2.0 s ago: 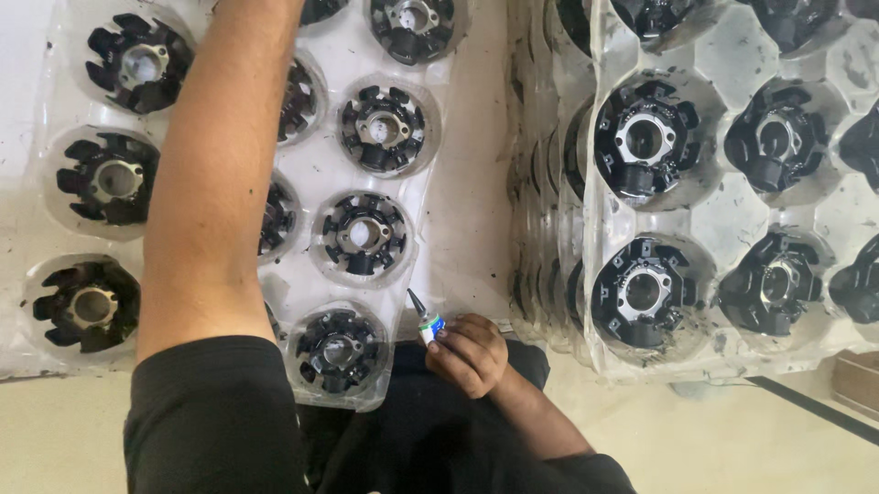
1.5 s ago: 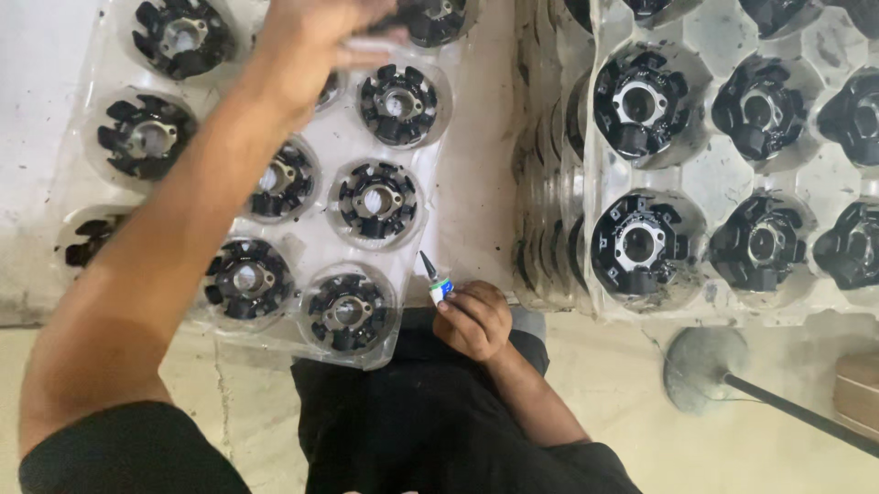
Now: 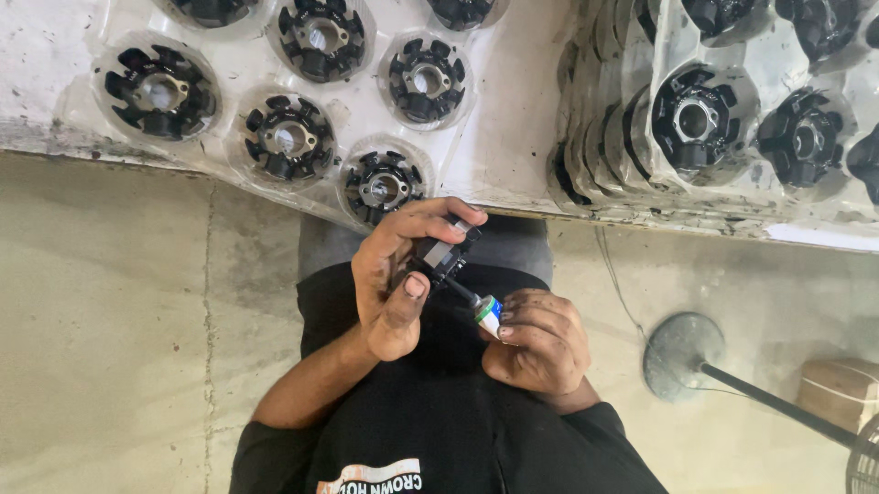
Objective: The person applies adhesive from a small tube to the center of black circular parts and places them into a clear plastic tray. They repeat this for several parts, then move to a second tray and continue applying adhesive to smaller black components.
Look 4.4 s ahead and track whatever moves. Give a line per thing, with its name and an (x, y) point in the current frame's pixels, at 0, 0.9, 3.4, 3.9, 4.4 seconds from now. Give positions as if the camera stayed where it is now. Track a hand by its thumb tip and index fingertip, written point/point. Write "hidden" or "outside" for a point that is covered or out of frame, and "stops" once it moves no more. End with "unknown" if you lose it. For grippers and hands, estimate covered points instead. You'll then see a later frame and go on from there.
small adhesive tube: (486, 313) (505, 308) (479, 209) (485, 198) (484, 280)
black circular stator: hidden hidden hidden outside (398, 206)
left hand: (420, 279)/(453, 234) (384, 237)/(429, 195) unknown
right hand: (494, 311)/(510, 324) (493, 321)/(531, 321) (473, 222)/(485, 219) (485, 203)/(493, 209) (487, 288)/(510, 293)

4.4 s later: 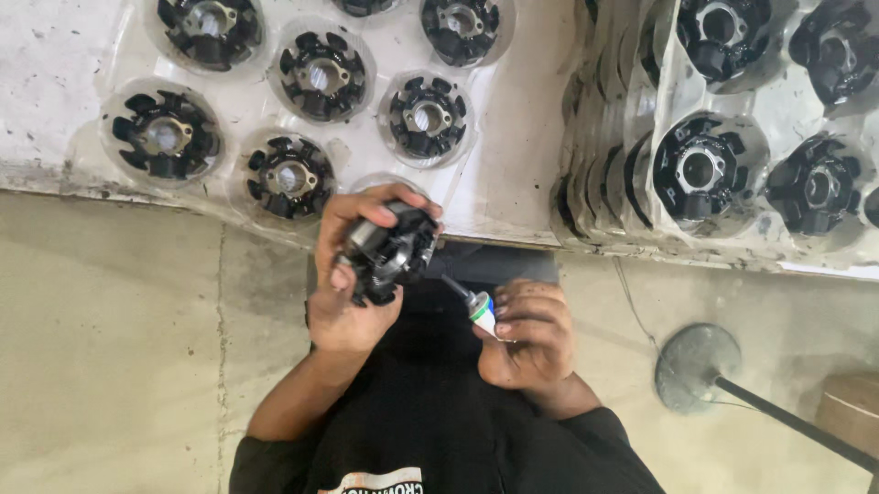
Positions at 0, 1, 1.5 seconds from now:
small adhesive tube: (482, 310) (484, 324) (502, 319)
black circular stator: (391, 250) (429, 271) (422, 262)
left hand: (343, 271)/(387, 220) (391, 283)/(443, 244) (362, 252)/(408, 206)
right hand: (485, 317)/(508, 326) (497, 324)/(506, 333) (496, 323)/(528, 333)

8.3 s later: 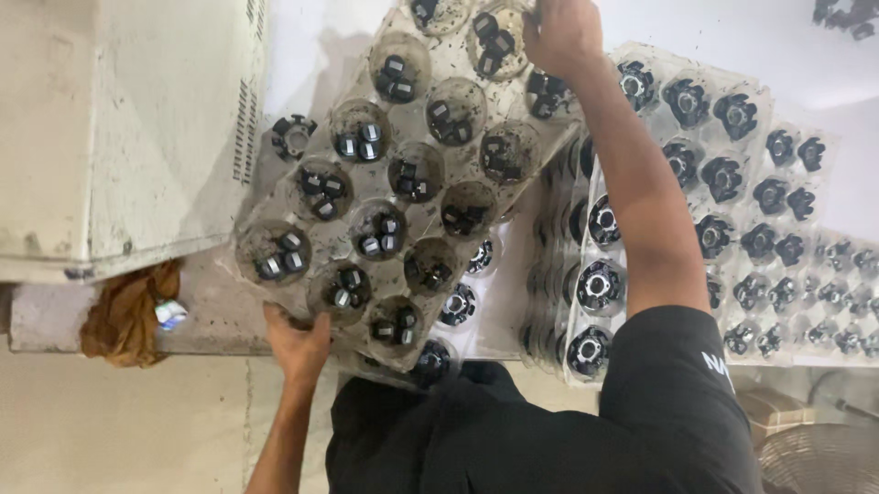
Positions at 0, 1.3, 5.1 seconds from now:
dirty tray of small black components: (415, 174) outside outside
left hand: (323, 311)/(292, 304) outside outside
right hand: (515, 11)/(537, 7) outside outside

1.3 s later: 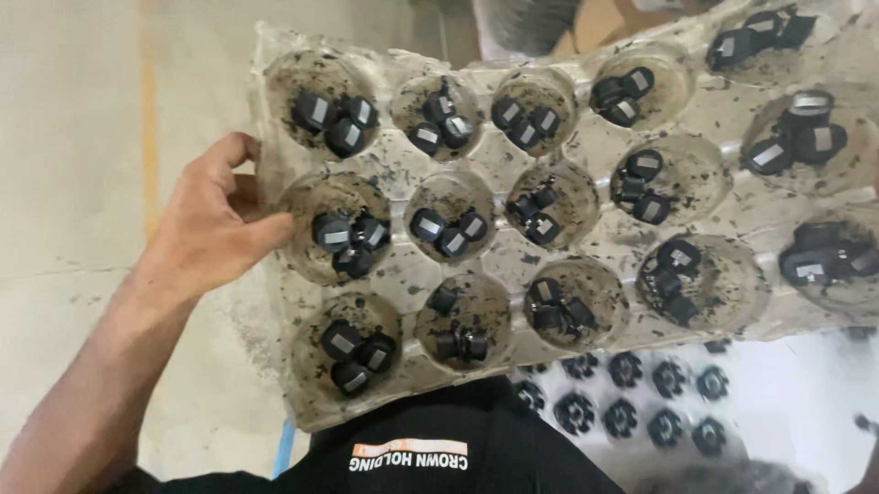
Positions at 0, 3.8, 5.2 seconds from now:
dirty tray of small black components: (538, 213) outside hidden
left hand: (284, 218)/(284, 163) outside (367, 66)/(374, 82)
right hand: (849, 143)/(841, 149) outside (299, 64)/(305, 74)

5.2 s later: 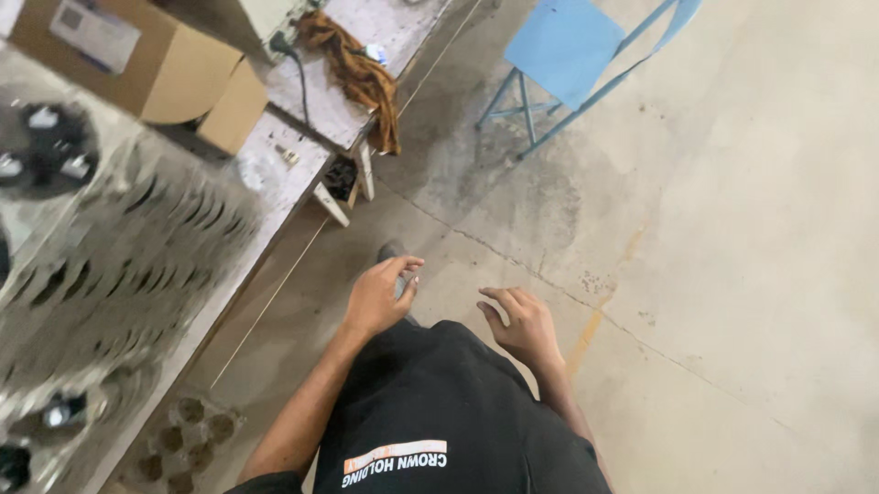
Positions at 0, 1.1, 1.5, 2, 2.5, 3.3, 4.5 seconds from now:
left hand: (414, 280)/(418, 262) (450, 39)/(449, 50) (442, 22)/(442, 31) (411, 33)/(406, 40) (420, 41)/(406, 55) (437, 24)/(423, 34) outside
right hand: (482, 305)/(483, 293) outside outside outside outside outside outside

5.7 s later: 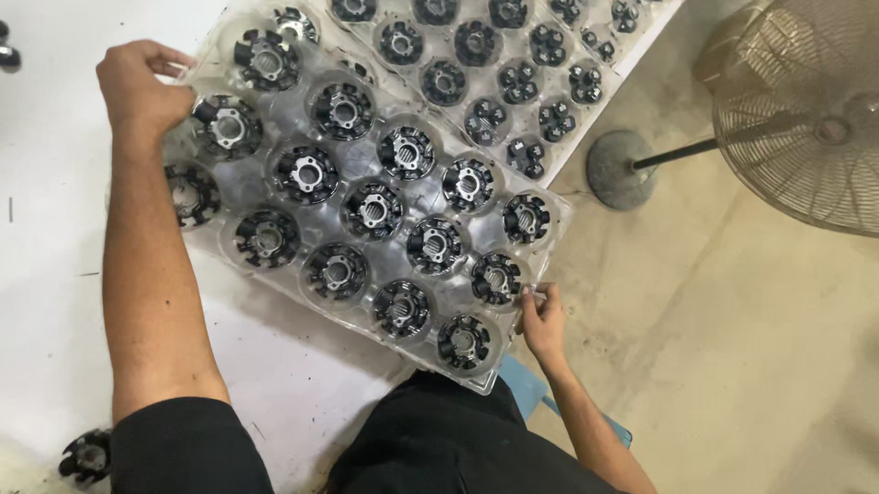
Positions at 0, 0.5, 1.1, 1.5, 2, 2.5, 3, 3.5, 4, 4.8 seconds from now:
clear tray of circular stators: (372, 210) (383, 214) (368, 177) (355, 171) (351, 167) stops
left hand: (190, 86)/(193, 62) (202, 240)/(152, 240) (224, 189)/(189, 176) (215, 186)/(164, 174) (199, 176)/(148, 167) (196, 188)/(168, 184) (219, 294)/(194, 289) outside outside outside
right hand: (527, 291)/(533, 292) (530, 291)/(537, 287) (508, 283)/(515, 270) (523, 256)/(520, 254) (448, 94)/(460, 105) (402, 84)/(429, 114) (416, 98)/(430, 89) (223, 457)/(195, 449) outside outside

